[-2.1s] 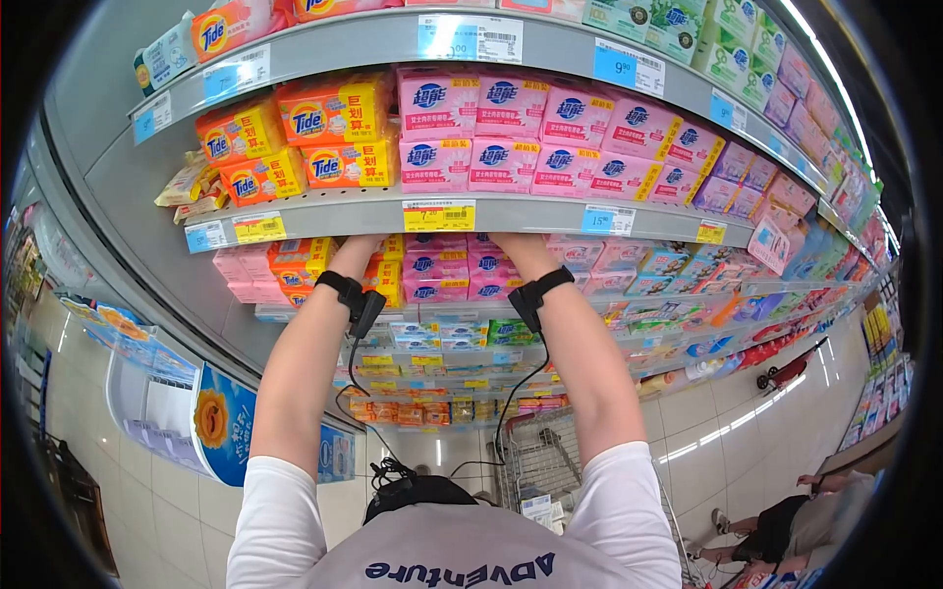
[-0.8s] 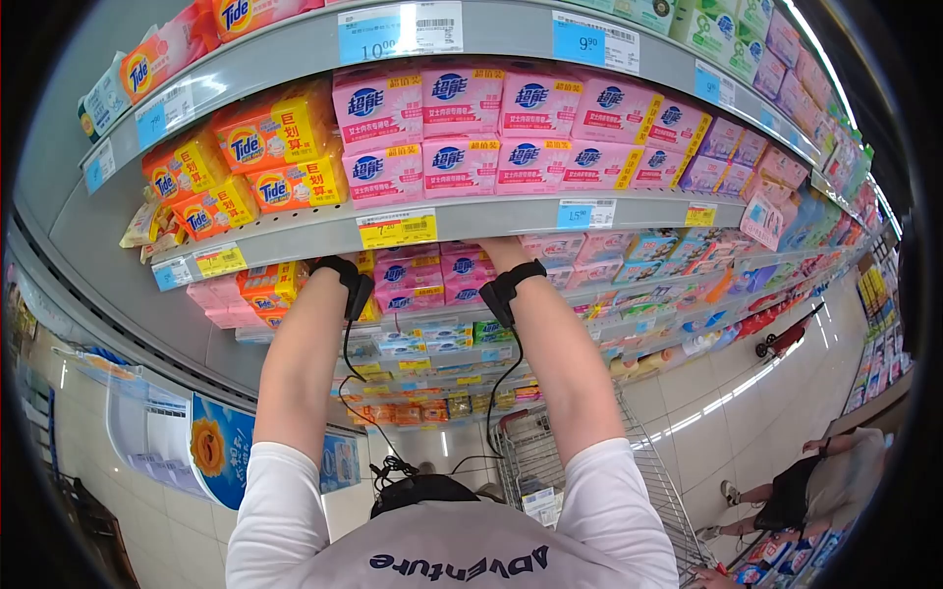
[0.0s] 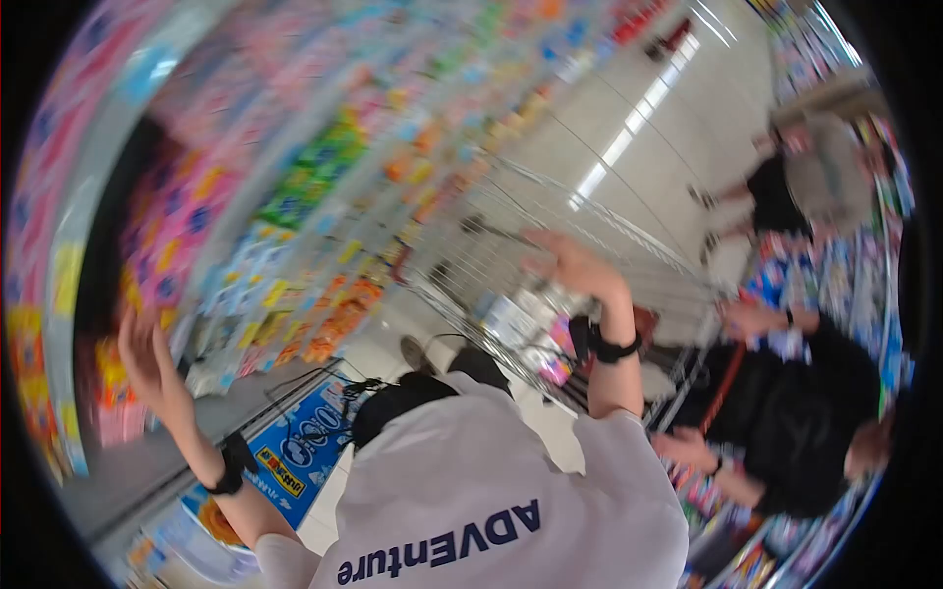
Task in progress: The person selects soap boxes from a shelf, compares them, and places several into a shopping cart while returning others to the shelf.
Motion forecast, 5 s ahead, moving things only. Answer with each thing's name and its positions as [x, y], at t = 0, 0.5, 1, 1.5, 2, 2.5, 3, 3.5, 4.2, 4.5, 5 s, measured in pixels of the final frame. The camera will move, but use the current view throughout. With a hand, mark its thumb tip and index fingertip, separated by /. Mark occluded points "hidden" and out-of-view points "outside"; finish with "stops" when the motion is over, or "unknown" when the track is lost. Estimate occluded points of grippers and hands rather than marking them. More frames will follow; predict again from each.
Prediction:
pink soap pack: hidden [565, 333] [566, 332] [572, 326] [567, 308] [280, 347] [136, 369] [106, 305] [124, 266] stops
pink soap pack: hidden [574, 326] [574, 328] [580, 320] [581, 299] [334, 313] [159, 287] [144, 209] [158, 197] [158, 195] [151, 204]
left hand: [155, 331]/[133, 306] [350, 343]/[348, 333] [361, 367]/[359, 360] [376, 354]/[376, 347] [537, 333]/[516, 276] [300, 357]/[286, 314] [111, 380]/[118, 349] [88, 327]/[89, 310] [131, 297]/[105, 272] [140, 297]/[102, 258] [142, 295]/[103, 257]
right hand: [526, 264]/[525, 232] [565, 330]/[585, 324] [550, 330]/[587, 326] [571, 320]/[599, 327] [597, 324]/[585, 276] [332, 356]/[334, 258] [177, 325]/[119, 270] [150, 223]/[117, 174] [147, 170]/[122, 176] [152, 171]/[121, 178] [147, 171]/[114, 178]

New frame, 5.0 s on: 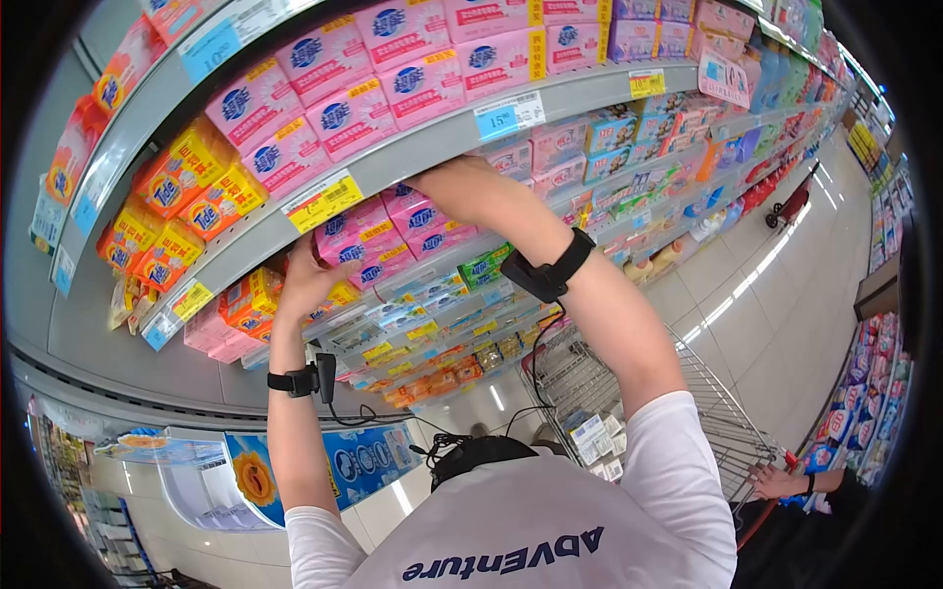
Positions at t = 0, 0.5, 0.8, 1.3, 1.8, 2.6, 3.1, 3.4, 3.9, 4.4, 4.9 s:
pink soap pack: [351, 233] [336, 236] [331, 233] hidden hidden hidden hidden hidden hidden hidden hidden
pink soap pack: [411, 206] [434, 206] [434, 206] hidden hidden hidden hidden hidden hidden hidden hidden
pink soap pack: [612, 490] [612, 490] [612, 490] [604, 487] [624, 476] [590, 389] [537, 412] [533, 416] [524, 401] [481, 382] [433, 401]
pink soap pack: hidden hidden hidden hidden hidden hidden hidden hidden [657, 463] [693, 394] [521, 371]
left hand: [358, 265]/[329, 212] [348, 254]/[311, 216] [351, 254]/[319, 223] [350, 302]/[327, 284] [443, 362]/[442, 348] [599, 393]/[586, 372] [553, 410]/[528, 392] [548, 416]/[528, 396] [541, 421]/[521, 385] [471, 401]/[485, 367] [394, 388]/[428, 379]
right hand: [433, 183]/[396, 166] [543, 392]/[536, 367] [643, 454]/[652, 450] [606, 493]/[610, 474] [621, 483]/[633, 473] [656, 432]/[652, 431] [588, 488]/[594, 478] [591, 484]/[596, 478] [659, 455]/[668, 453] [720, 384]/[679, 357] [537, 376]/[529, 339]

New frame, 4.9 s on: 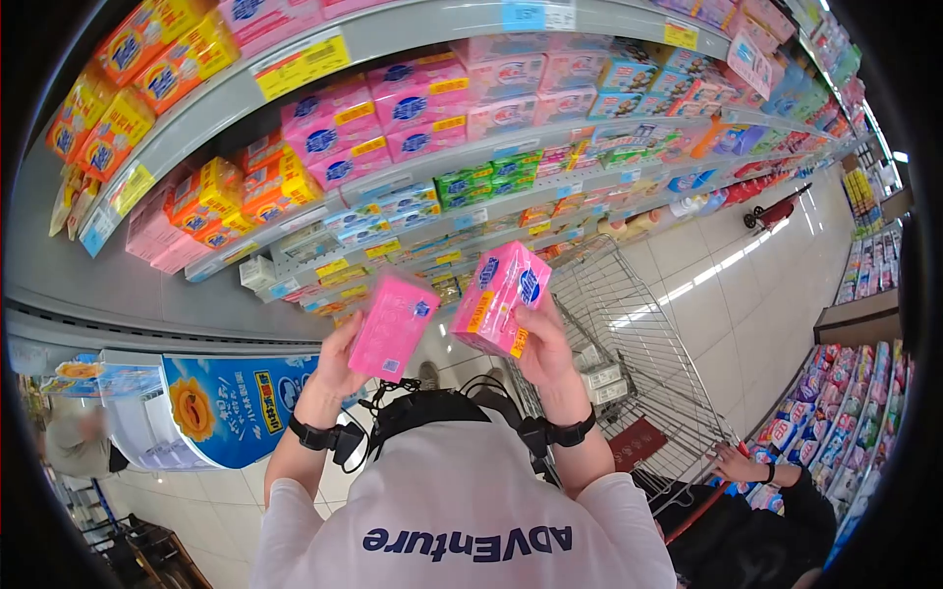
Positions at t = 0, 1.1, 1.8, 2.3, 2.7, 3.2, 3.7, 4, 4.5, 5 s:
pink soap pack: [392, 325] [337, 296] [343, 299] [350, 312] [353, 302] [351, 296] [335, 310] [302, 341] [286, 418] [343, 369]
pink soap pack: [501, 299] [450, 268] [495, 329] [506, 332] [476, 336] [463, 336] [440, 356] [406, 370] [388, 379] [430, 369]
left hand: [349, 305]/[389, 300] [297, 276]/[353, 271] [289, 282]/[356, 276] [271, 319]/[360, 288] [286, 293]/[349, 283] [298, 332]/[342, 283] [289, 317]/[332, 289] [272, 368]/[288, 326] [293, 461]/[256, 414] [348, 405]/[323, 351]
right hand: [520, 307]/[512, 264] [460, 274]/[453, 252] [525, 348]/[468, 283] [533, 329]/[475, 308] [485, 348]/[453, 319] [458, 355]/[428, 317] [417, 385]/[398, 333] [384, 417]/[342, 361] [373, 425]/[331, 393] [437, 414]/[389, 350]

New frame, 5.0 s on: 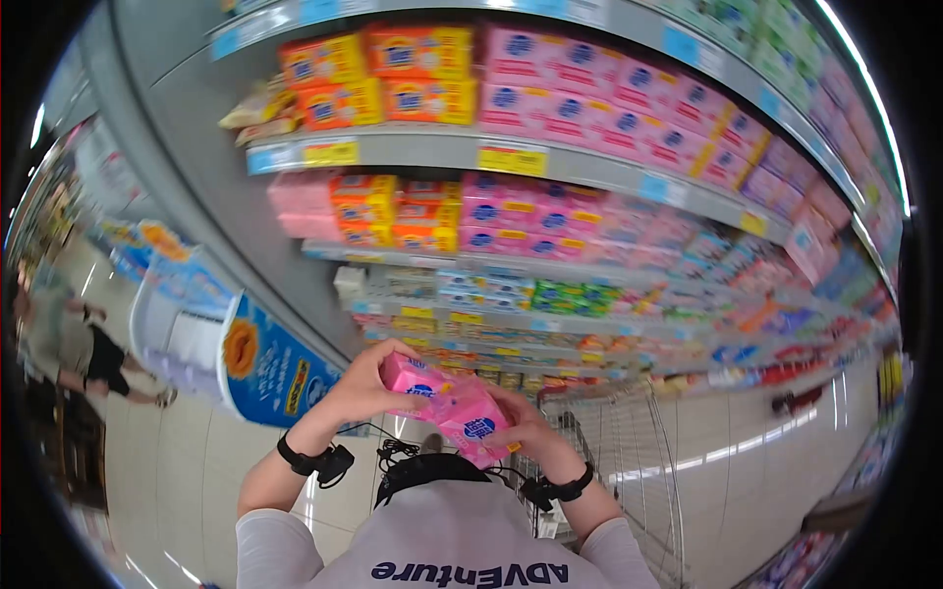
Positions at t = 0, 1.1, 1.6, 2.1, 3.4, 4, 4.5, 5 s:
pink soap pack: [417, 384] [494, 204] stops
pink soap pack: [474, 421] [557, 213] [553, 208] [551, 213] [565, 214] stops
pair of white and blue soap boxes: hidden hidden hidden hidden [595, 508] [623, 487] [485, 448] [331, 450]
left hand: [419, 407]/[419, 360] [490, 235]/[483, 189] [488, 226]/[479, 181] [495, 216]/[476, 164] [444, 406]/[448, 396] [425, 430]/[426, 419] [462, 498]/[455, 418] [323, 510]/[314, 427]
right hand: [488, 442]/[470, 383] [575, 242]/[567, 195] [571, 225]/[559, 176] [570, 221]/[561, 186] [582, 504]/[602, 508] [626, 490]/[624, 489] [497, 462]/[512, 419] [315, 489]/[359, 412]

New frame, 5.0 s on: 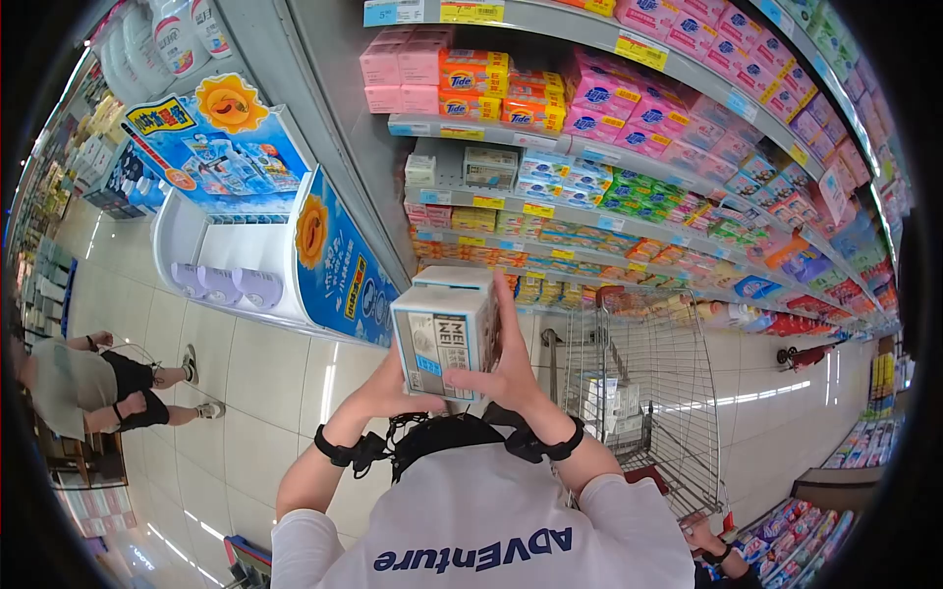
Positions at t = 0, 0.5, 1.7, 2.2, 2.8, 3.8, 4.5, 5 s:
pair of white and blue soap boxes: [446, 331] [488, 292] [479, 191] [482, 186] [475, 180] [467, 166] hidden hidden
pair of white and blue soap boxes: hidden hidden hidden hidden hidden [665, 388] [636, 401] [687, 374]
left hand: [446, 405]/[426, 306] [485, 336]/[479, 238] [482, 201]/[460, 159] [485, 193]/[474, 162] [492, 179]/[482, 157] [465, 196]/[446, 170] [513, 267]/[511, 245] [632, 304]/[637, 284]
right hand: [450, 373]/[503, 270] [510, 327]/[497, 233] [481, 204]/[509, 180] [492, 194]/[519, 185] [483, 196]/[505, 178] [647, 379]/[654, 379] [621, 406]/[645, 396] [693, 380]/[686, 379]

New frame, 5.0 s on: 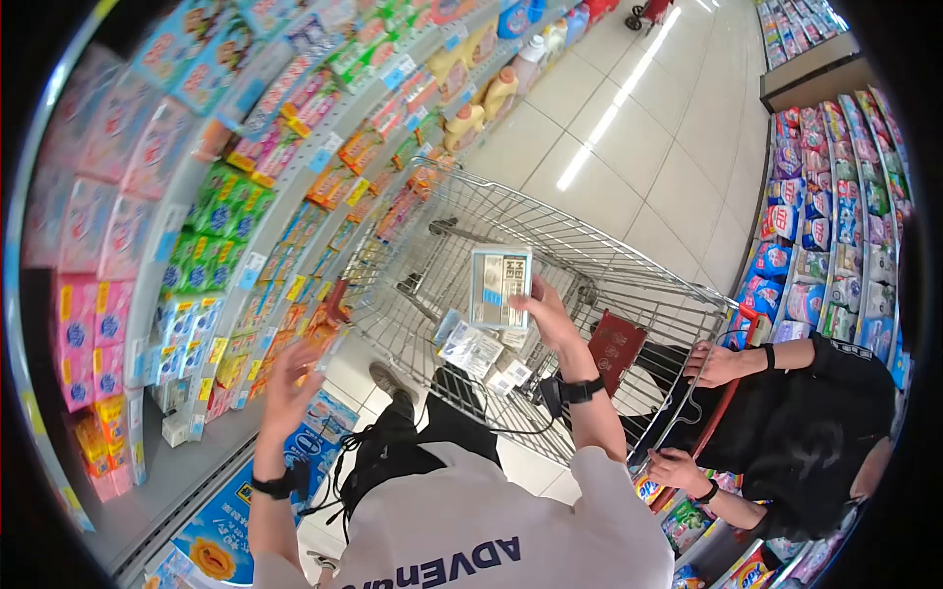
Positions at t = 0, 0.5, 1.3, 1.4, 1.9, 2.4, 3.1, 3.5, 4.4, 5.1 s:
pair of white and blue soap boxes: [501, 287] [225, 468] [178, 426] [180, 421] [177, 415] [177, 410] [169, 407] [172, 400] [172, 391] hidden
left hand: [319, 380]/[303, 343] [243, 503]/[194, 420] [208, 447]/[178, 422] [210, 438]/[178, 418] [202, 421]/[172, 408] [194, 414]/[170, 404] [182, 405]/[163, 398] [186, 396]/[167, 391] [188, 387]/[175, 388] [205, 421]/[191, 426]
right hand: [510, 303]/[514, 278] [264, 497]/[239, 402] [202, 446]/[171, 389] [201, 439]/[170, 386] [196, 421]/[176, 388] [194, 412]/[184, 392] [191, 415]/[177, 388] [196, 426]/[181, 392] [383, 374]/[383, 345] [526, 313]/[540, 314]

